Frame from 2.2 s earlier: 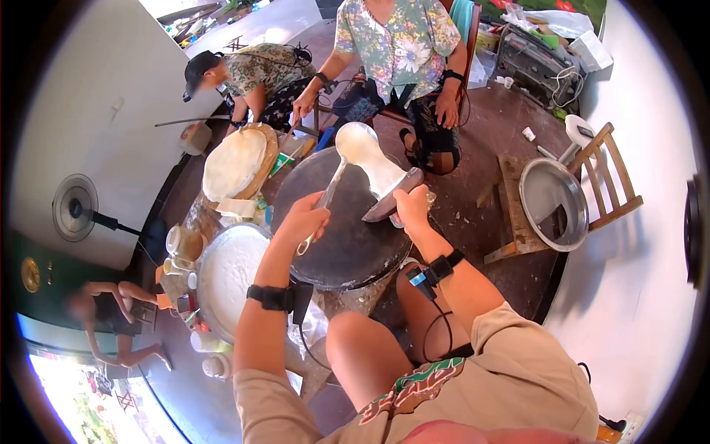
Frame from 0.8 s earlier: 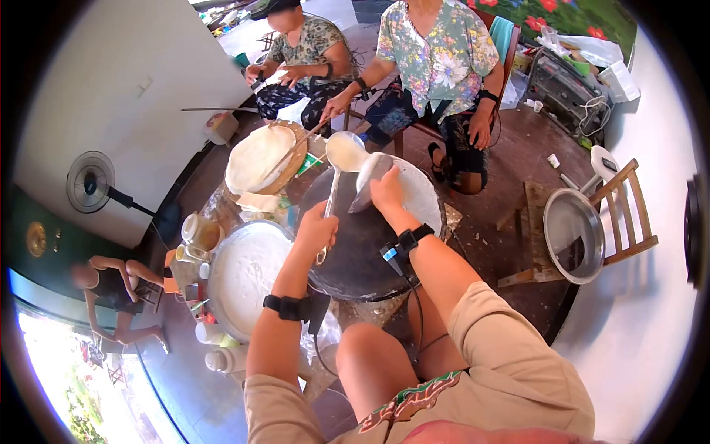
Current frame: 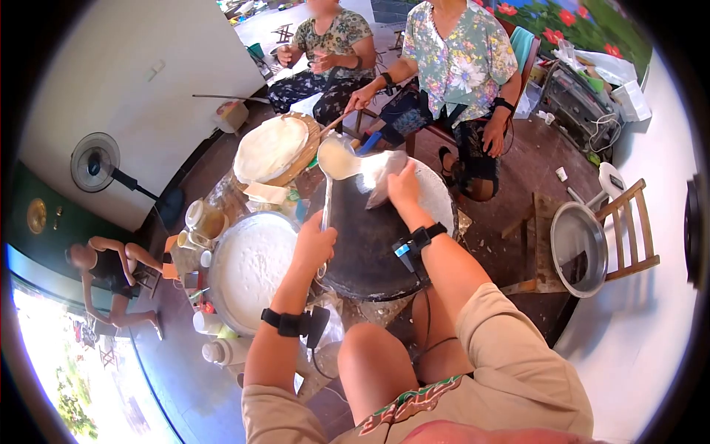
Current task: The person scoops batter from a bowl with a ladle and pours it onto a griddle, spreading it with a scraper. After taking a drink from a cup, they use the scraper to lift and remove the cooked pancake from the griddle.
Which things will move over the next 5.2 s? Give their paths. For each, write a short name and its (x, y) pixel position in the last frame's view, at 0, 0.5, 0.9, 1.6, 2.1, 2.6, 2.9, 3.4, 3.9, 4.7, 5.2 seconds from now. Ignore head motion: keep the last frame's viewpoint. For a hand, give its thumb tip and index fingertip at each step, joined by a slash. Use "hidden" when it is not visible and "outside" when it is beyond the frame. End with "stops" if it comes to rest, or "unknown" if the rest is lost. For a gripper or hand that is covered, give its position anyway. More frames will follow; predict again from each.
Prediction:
long-handled metal ladle: (330, 181) (318, 192) (303, 216) (329, 281) (314, 297) (240, 288) (242, 302) (261, 309) stops
dark wooden batter scraper: (386, 179) (366, 185) (381, 174) (367, 172) (350, 175) (332, 189) (331, 190) (320, 194) (311, 210) (323, 254) (333, 262)
left hand: (331, 232)/(335, 219) (319, 246)/(321, 229) (306, 270)/(310, 256) (293, 371)/(301, 341) (287, 393)/(290, 360) (244, 389)/(241, 356) (254, 361)/(251, 344) (275, 357)/(271, 348) (327, 368)/(332, 357) (352, 369)/(373, 362) (357, 377)/(377, 370)
right hand: (394, 173)/(411, 159) (375, 178)/(386, 161) (383, 166)/(392, 150) (367, 162)/(365, 144) (357, 162)/(349, 152) (338, 182)/(328, 175) (341, 185)/(330, 179) (337, 193)/(328, 190) (331, 210)/(320, 208) (342, 240)/(330, 243) (350, 247)/(342, 250)

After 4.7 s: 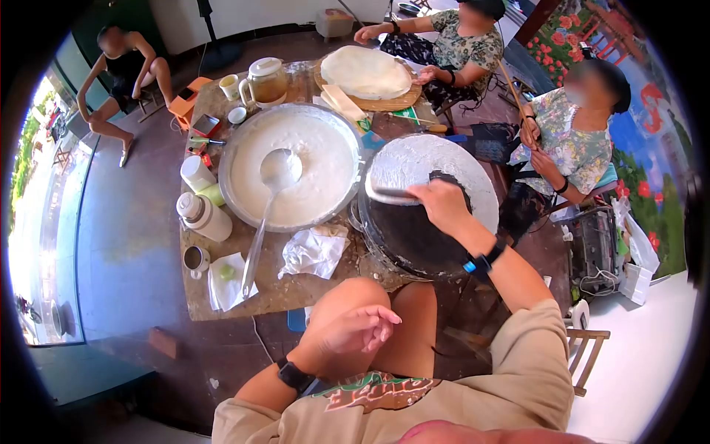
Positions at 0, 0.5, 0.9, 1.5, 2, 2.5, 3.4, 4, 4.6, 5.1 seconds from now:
dark wooden batter scraper: (397, 193) (401, 207) (390, 189) (390, 209) (399, 222) (418, 230) (462, 237) (463, 239) (496, 218) (496, 241)
left hand: (377, 317)/(397, 321) (377, 329)/(397, 331) (374, 332)/(394, 331) (370, 332)/(391, 331) (373, 332)/(396, 330) (374, 333)/(398, 330) (379, 329)/(398, 327) (386, 331)/(405, 328) (385, 331)/(404, 327) (372, 332)/(393, 329)
right hand: (424, 195)/(412, 188) (428, 206)/(418, 202) (417, 190)/(408, 187) (420, 205)/(412, 201) (426, 220)/(419, 217) (438, 226)/(432, 222) (474, 234)/(467, 230) (474, 237)/(470, 235) (501, 217)/(497, 213) (501, 250)/(506, 246)

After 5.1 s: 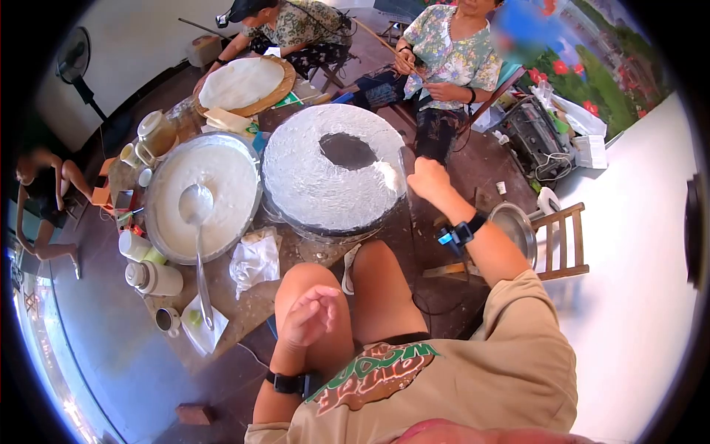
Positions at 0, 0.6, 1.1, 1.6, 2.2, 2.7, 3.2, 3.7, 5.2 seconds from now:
dark wooden batter scraper: (407, 169) (369, 144) (352, 125) (336, 120) (304, 138) (322, 138) (330, 148) (343, 137) (296, 169)
left hand: (312, 304)/(333, 292) (285, 305)/(316, 297) (281, 310)/(309, 302) (286, 306)/(315, 297) (291, 302)/(321, 294) (298, 301)/(325, 291) (309, 299)/(332, 286) (309, 300)/(333, 286) (256, 335)/(285, 320)
right hand: (416, 174)/(421, 169) (369, 129)/(376, 128) (348, 115)/(359, 108) (332, 112)/(336, 105) (318, 137)/(316, 128) (346, 135)/(336, 133) (349, 137)/(340, 136) (364, 133)/(362, 132) (314, 160)/(311, 157)

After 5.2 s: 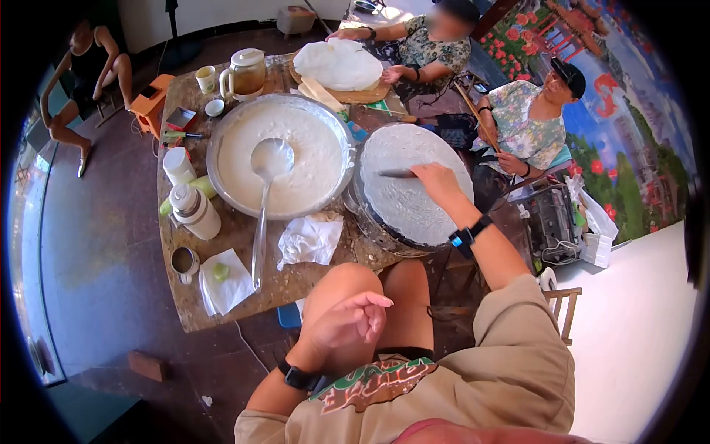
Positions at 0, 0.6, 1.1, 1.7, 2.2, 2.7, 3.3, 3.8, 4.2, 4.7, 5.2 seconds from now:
dark wooden batter scraper: (399, 173) (330, 139) (350, 122) (436, 256) (460, 235) (486, 244) (453, 269) (445, 282) (437, 287) (436, 291) (429, 287)
left hand: (357, 311)/(388, 304) (349, 312)/(380, 305) (352, 314)/(383, 304) (367, 320)/(390, 303) (376, 322)/(397, 301) (366, 318)/(384, 300) (363, 317)/(382, 298) (368, 332)/(382, 310) (385, 344)/(404, 323) (353, 336)/(382, 321) (368, 329)/(389, 318)
right hand: (420, 174)/(416, 169) (334, 141)/(339, 142) (358, 124)/(366, 118) (447, 267)/(446, 258) (470, 236)/(465, 233) (490, 246)/(490, 247) (447, 283)/(450, 279) (457, 284)/(447, 279) (446, 284)/(434, 284) (445, 284)/(434, 289) (438, 282)/(428, 286)

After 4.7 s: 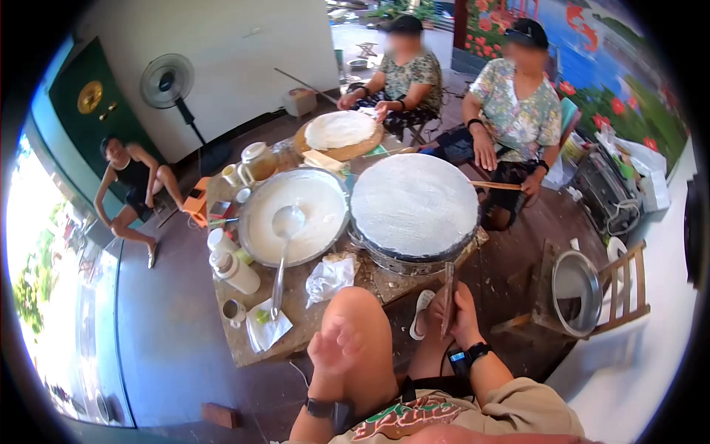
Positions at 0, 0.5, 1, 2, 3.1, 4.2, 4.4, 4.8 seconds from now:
left hand: (317, 333)/(342, 319) (332, 328)/(352, 317) (332, 332)/(332, 352) (339, 327)/(345, 348) (340, 325)/(347, 343) (338, 327)/(347, 343) (314, 314)/(322, 332) (313, 295)/(316, 309)

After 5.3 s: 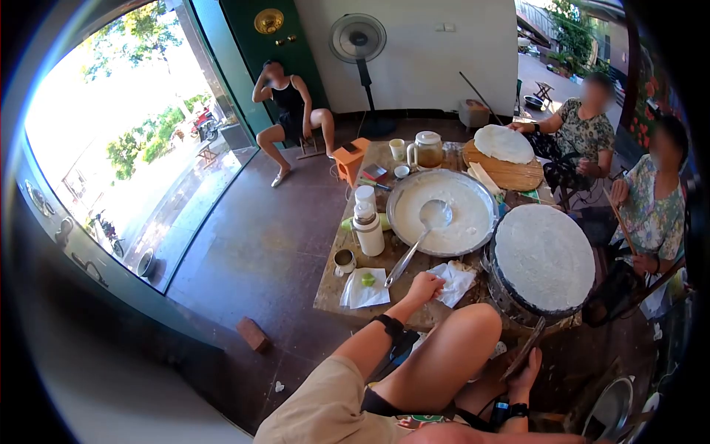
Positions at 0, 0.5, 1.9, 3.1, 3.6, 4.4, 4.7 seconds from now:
left hand: (444, 280)/(440, 289) (446, 282)/(443, 286) (436, 277)/(438, 274) (427, 279)/(432, 272) (425, 279)/(429, 274) (432, 283)/(421, 285) (426, 289)/(426, 284)

